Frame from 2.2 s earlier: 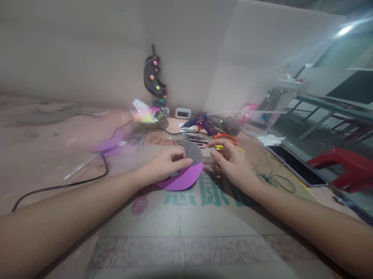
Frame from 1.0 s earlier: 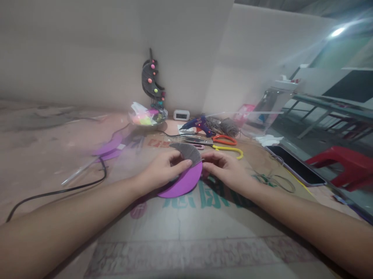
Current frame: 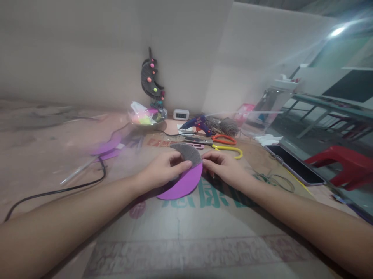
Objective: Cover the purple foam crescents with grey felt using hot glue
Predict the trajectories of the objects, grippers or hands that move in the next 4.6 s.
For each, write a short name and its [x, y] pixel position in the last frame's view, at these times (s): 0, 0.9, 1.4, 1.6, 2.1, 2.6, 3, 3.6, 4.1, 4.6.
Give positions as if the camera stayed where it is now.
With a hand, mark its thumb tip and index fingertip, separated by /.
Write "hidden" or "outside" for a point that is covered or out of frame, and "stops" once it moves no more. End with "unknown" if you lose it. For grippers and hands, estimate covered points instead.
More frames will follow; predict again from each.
purple foam crescent partly covered in grey: [194, 167] [188, 157] [188, 156] [188, 156] [187, 159] [187, 159] [185, 157] stops
blue hot glue gun: [198, 123] [198, 123] [195, 120] [205, 114] [227, 144] [224, 150] [222, 153] stops
left hand: [192, 163]/[185, 170] [187, 153]/[178, 162] [187, 153]/[178, 162] [187, 152]/[178, 162] [186, 154]/[177, 164] [185, 154]/[178, 163] [185, 152]/[178, 160] stops
right hand: [201, 161]/[200, 164] [214, 134]/[216, 126] [196, 127]/[199, 125] [203, 123]/[208, 127] [221, 154]/[220, 158] [218, 159]/[217, 161] [217, 161]/[218, 162] stops

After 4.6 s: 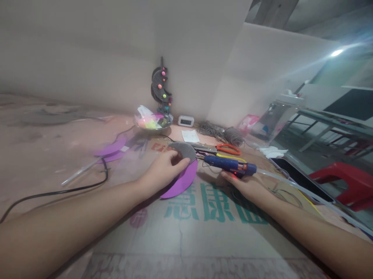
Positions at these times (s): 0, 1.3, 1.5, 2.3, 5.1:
blue hot glue gun: [229, 164] [230, 165] [230, 165] [229, 135] [204, 133]
right hand: [221, 171]/[223, 174] [222, 171]/[221, 171] [222, 171]/[221, 170] [226, 142]/[222, 151] unknown

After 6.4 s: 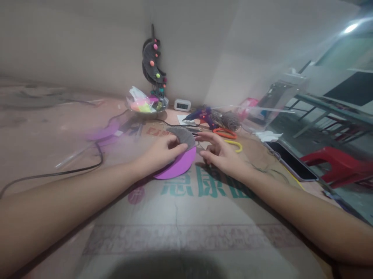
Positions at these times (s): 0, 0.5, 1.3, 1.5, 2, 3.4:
purple foam crescent partly covered in grey: [189, 150] [191, 153] [193, 156] [194, 157] [195, 158] [193, 155]
left hand: [187, 146]/[177, 153] [189, 149]/[178, 156] [191, 153]/[182, 160] [193, 154]/[184, 161] [194, 156]/[187, 161] [191, 152]/[183, 158]
right hand: [201, 153]/[198, 136] [202, 151]/[203, 151] [204, 148]/[204, 152] [203, 148]/[203, 152] [203, 150]/[202, 154] [203, 150]/[203, 148]

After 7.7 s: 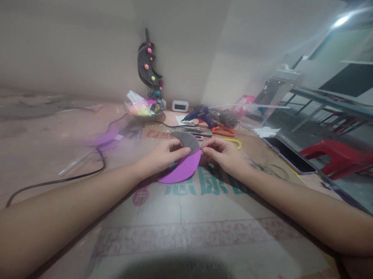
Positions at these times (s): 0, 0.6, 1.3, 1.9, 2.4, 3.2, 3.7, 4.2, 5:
purple foam crescent partly covered in grey: [193, 153] [193, 154] [191, 149] [192, 150] [193, 154] [193, 151] [194, 148] [197, 145] [193, 139]
left hand: [191, 150]/[183, 158] [191, 150]/[183, 158] [189, 145]/[180, 154] [190, 146]/[181, 155] [192, 150]/[182, 158] [191, 148]/[183, 156] [189, 144]/[180, 152] [189, 144]/[187, 152] [181, 133]/[180, 141]
right hand: [202, 150]/[203, 150] [201, 149]/[200, 153] [213, 135]/[209, 139] [202, 146]/[204, 147] [205, 141]/[207, 153] [206, 140]/[203, 143] [196, 164]/[201, 165] [209, 155]/[213, 161] [209, 138]/[208, 141]

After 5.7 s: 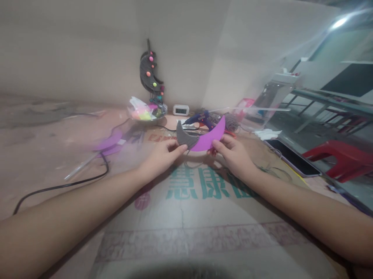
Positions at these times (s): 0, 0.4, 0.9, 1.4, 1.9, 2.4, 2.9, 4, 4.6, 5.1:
purple foam crescent partly covered in grey: [199, 143] [205, 143] [203, 144] [204, 143] [207, 141] [204, 143] [207, 140] [196, 145] [193, 142] [186, 135]
blue hot glue gun: [199, 119] [199, 119] [199, 119] [199, 119] [199, 119] [199, 119] [199, 119] [199, 119] [220, 97] [218, 141]
left hand: [188, 147]/[181, 157] [186, 144]/[184, 155] [189, 149]/[184, 157] [184, 148]/[181, 153] [182, 143]/[181, 148] [187, 147]/[183, 154] [173, 139]/[172, 146] [184, 143]/[179, 150] [183, 143]/[177, 147] [177, 137]/[175, 141]
right hand: [211, 141]/[212, 148] [208, 145]/[208, 160] [207, 147]/[206, 160] [209, 145]/[206, 158] [209, 144]/[207, 156] [208, 146]/[206, 158] [209, 143]/[207, 156] [206, 127]/[207, 122] [214, 110]/[217, 115] [212, 150]/[211, 152]

